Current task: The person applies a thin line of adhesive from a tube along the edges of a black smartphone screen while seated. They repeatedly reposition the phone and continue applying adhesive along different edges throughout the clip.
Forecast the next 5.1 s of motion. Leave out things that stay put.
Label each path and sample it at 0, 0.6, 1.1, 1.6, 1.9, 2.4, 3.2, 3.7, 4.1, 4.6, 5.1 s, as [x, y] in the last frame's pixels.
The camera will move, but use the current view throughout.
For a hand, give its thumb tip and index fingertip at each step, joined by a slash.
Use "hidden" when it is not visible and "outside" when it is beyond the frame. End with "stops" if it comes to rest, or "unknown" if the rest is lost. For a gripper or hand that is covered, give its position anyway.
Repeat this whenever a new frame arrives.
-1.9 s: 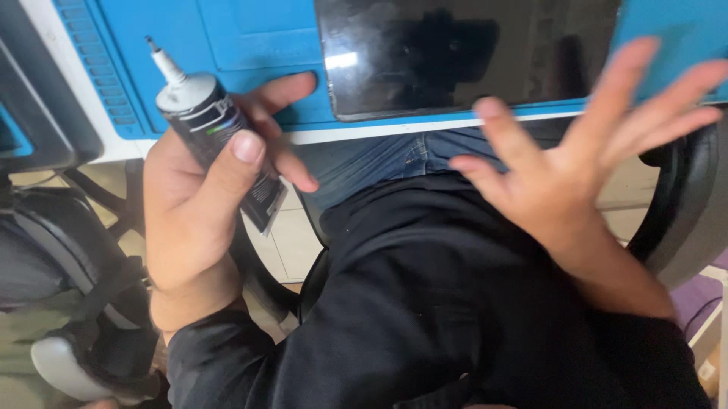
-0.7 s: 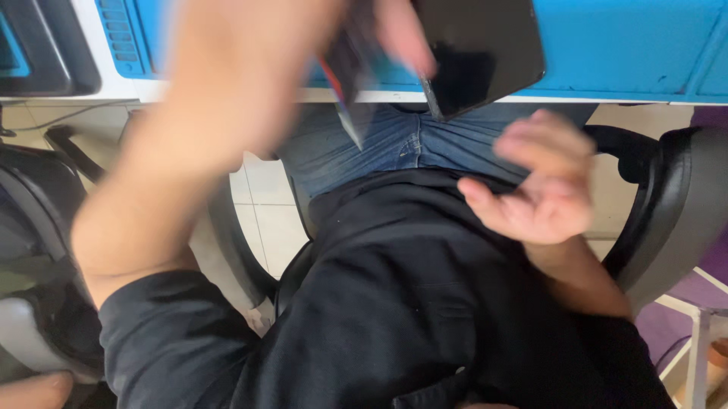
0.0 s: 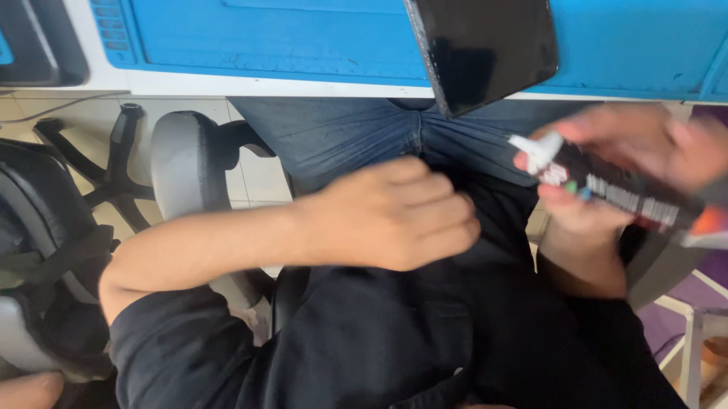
black adhesive tube: [626, 193] [596, 176] [583, 179] [585, 188] [588, 185] [598, 182] [609, 179] [628, 173] [619, 178] [614, 176] [610, 182]
black smartphone: [475, 14] [490, 4] outside outside outside outside outside outside stops
left hand: [447, 238]/[466, 213] [417, 96]/[426, 70] [410, 84]/[426, 72] [410, 85]/[426, 77] [412, 85]/[428, 78] [412, 86]/[431, 70] [409, 96]/[425, 74] [419, 96]/[428, 75] [423, 97]/[429, 74] [423, 93]/[427, 73] [428, 91]/[429, 73]
right hand: [536, 195]/[615, 120] [503, 159]/[592, 106] [490, 168]/[553, 118] [498, 183]/[561, 138] [499, 182]/[566, 136] [510, 169]/[583, 134] [513, 167]/[592, 125] [529, 165]/[606, 112] [528, 160]/[607, 121] [526, 159]/[609, 120] [526, 166]/[597, 128]

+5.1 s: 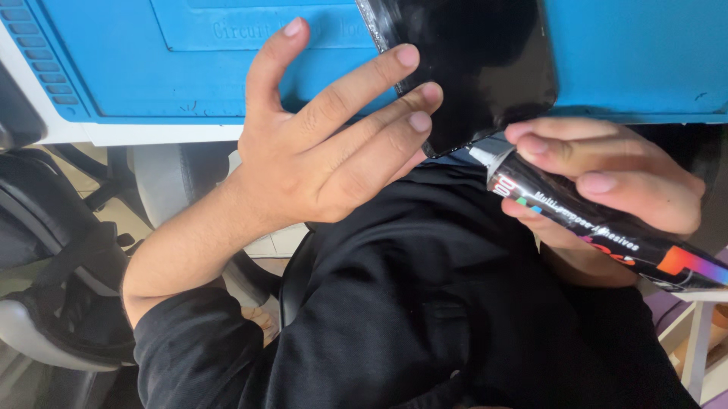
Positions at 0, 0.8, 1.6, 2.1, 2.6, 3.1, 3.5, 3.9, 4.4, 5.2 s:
black adhesive tube: [595, 225] [624, 220] [626, 218] [621, 217] [630, 216] [642, 213] [650, 211] [683, 201] [674, 205] [310, 238]
black smartphone: [457, 39] [461, 39] [461, 34] [463, 30] [465, 28] [460, 24] [467, 19] [462, 20] [455, 24] [439, 25]
left hand: [395, 135]/[393, 119] [392, 139]/[402, 120] [408, 131]/[405, 118] [412, 131]/[407, 117] [415, 130]/[413, 115] [416, 118]/[411, 115] [417, 125]/[405, 118] [419, 128]/[405, 117] [401, 141]/[393, 125] [252, 252]/[327, 191]
right hand: [510, 196]/[580, 172] [531, 206]/[607, 167] [548, 196]/[618, 168] [546, 190]/[611, 167] [566, 190]/[598, 172] [573, 186]/[599, 163] [569, 164]/[625, 143] [580, 157]/[681, 137] [574, 161]/[664, 146] [416, 217]/[421, 187]

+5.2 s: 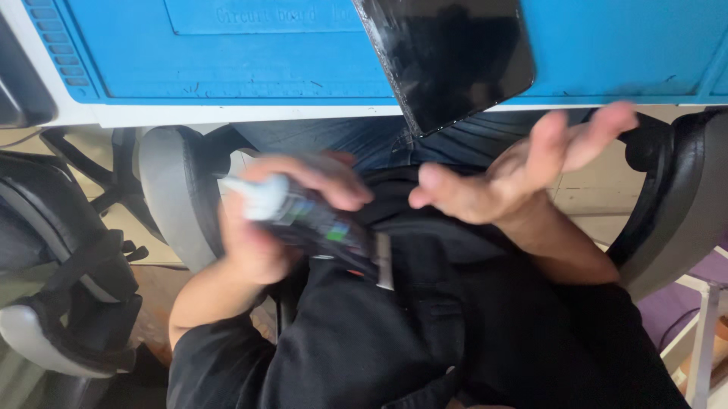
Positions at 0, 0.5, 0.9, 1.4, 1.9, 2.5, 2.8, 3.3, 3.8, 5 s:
black adhesive tube: [313, 225] [284, 196] [281, 187] [279, 165] [281, 167] [284, 164] [284, 163] [285, 163] [285, 160] [298, 133]
left hand: [257, 235]/[330, 181] [220, 207]/[283, 150] [210, 194]/[278, 142] [210, 169]/[276, 112] [208, 166]/[276, 116] [213, 162]/[278, 117] [215, 160]/[278, 121] [218, 158]/[279, 120] [217, 163]/[279, 116] [252, 142]/[288, 81]
right hand: [418, 212]/[423, 179] [459, 176]/[490, 111] [559, 254]/[571, 183] [688, 173]/[666, 138] [493, 207]/[504, 142] [499, 224]/[538, 170] [486, 212]/[536, 181] [487, 172]/[519, 105] [493, 230]/[489, 170] [489, 164]/[503, 101]

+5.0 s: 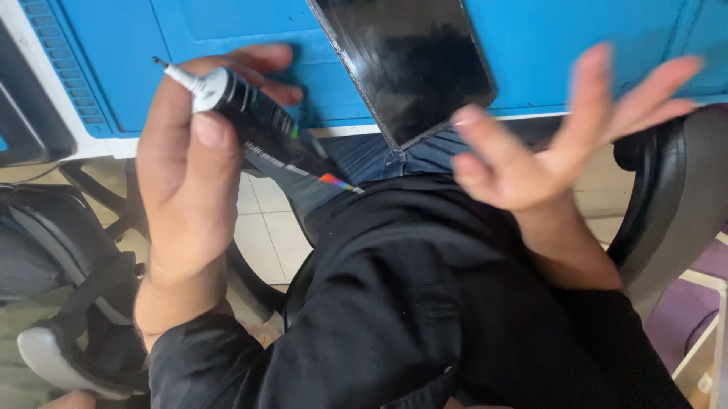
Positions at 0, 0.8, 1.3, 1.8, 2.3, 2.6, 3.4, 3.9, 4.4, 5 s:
black adhesive tube: [264, 127] [339, 118] [597, 153] [630, 41] [619, 147] [470, 216] [473, 206] [468, 207] [477, 210] [483, 211]
black smartphone: [396, 36] [432, 14] outside [474, 19] [486, 29] [469, 38] [458, 48] [458, 48] [468, 50] [467, 53]
left hand: [212, 131]/[258, 83] [301, 118]/[333, 69] [355, 211]/[327, 125] [354, 163]/[312, 82] [332, 168]/[312, 86] [332, 172]/[304, 85] [328, 170]/[308, 89] [328, 174]/[310, 92] [330, 176]/[319, 91] [331, 175]/[319, 96]
right hand: [464, 156]/[471, 94] [409, 169]/[437, 129] [511, 149]/[583, 12] [596, 87]/outside [607, 179]/[612, 69] [422, 190]/[453, 142] [446, 205]/[457, 175] [454, 206]/[453, 177] [441, 208]/[464, 174] [449, 210]/[461, 180]

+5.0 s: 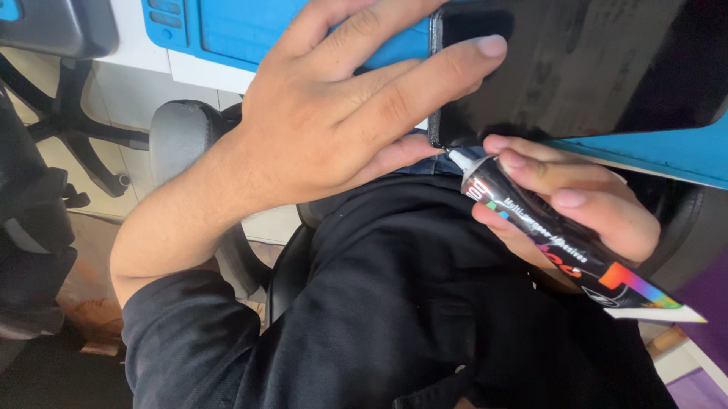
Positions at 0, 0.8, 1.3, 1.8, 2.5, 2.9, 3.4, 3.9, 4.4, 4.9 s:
black adhesive tube: [556, 235] [572, 222] [542, 240] [557, 241] [595, 230] [568, 233] [590, 237] [618, 239] [445, 234] [275, 111]
black smartphone: [580, 68] [634, 60] [585, 104] [572, 90] [577, 81] [580, 78] [581, 83] [588, 90] [616, 73] [616, 73]
left hand: [413, 159]/[461, 63] [443, 140]/[482, 20] [425, 161]/[456, 36] [401, 161]/[439, 65] [413, 153]/[438, 54] [416, 150]/[440, 47] [416, 157]/[441, 52] [416, 158]/[445, 73] [429, 250]/[461, 159] [224, 117]/[281, 19]
right hand: [503, 225]/[551, 199] [480, 190]/[543, 153] [468, 200]/[508, 166] [478, 201]/[552, 182] [511, 191]/[592, 175] [487, 200]/[564, 173] [502, 201]/[583, 180] [531, 199]/[618, 183] [434, 187]/[470, 234] [413, 138]/[438, 95]

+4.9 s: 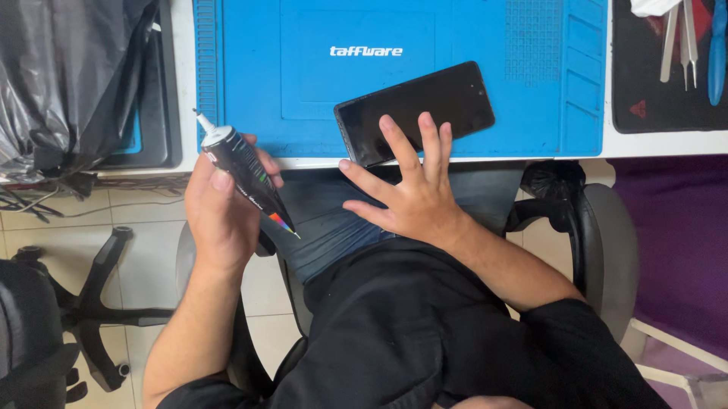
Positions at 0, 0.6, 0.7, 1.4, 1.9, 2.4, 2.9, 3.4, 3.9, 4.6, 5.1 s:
black adhesive tube: [248, 178] [257, 173] [256, 168] [254, 166] [236, 168] [228, 168] [230, 171] [233, 170] [273, 186] [447, 218] [442, 219]
black smartphone: [414, 115] [414, 115] [414, 115] [414, 115] [414, 115] [414, 115] [414, 115] [414, 115] [414, 115] [382, 126] [390, 126]
left hand: [222, 173]/[249, 141] [235, 162]/[260, 135] [232, 168]/[256, 145] [231, 165]/[255, 145] [215, 168]/[237, 154] [210, 170]/[232, 163] [211, 171]/[233, 162] [212, 170]/[236, 156] [254, 191]/[274, 169] [348, 210]/[332, 171] [340, 195]/[338, 166]
right hand: [345, 205]/[343, 167] [355, 217]/[351, 185] [358, 218]/[353, 187] [382, 231]/[367, 195] [382, 235]/[384, 191] [400, 230]/[403, 184] [396, 265]/[368, 212] [360, 254]/[346, 213] [404, 230]/[414, 187] [404, 226]/[424, 177] [405, 227]/[426, 181]

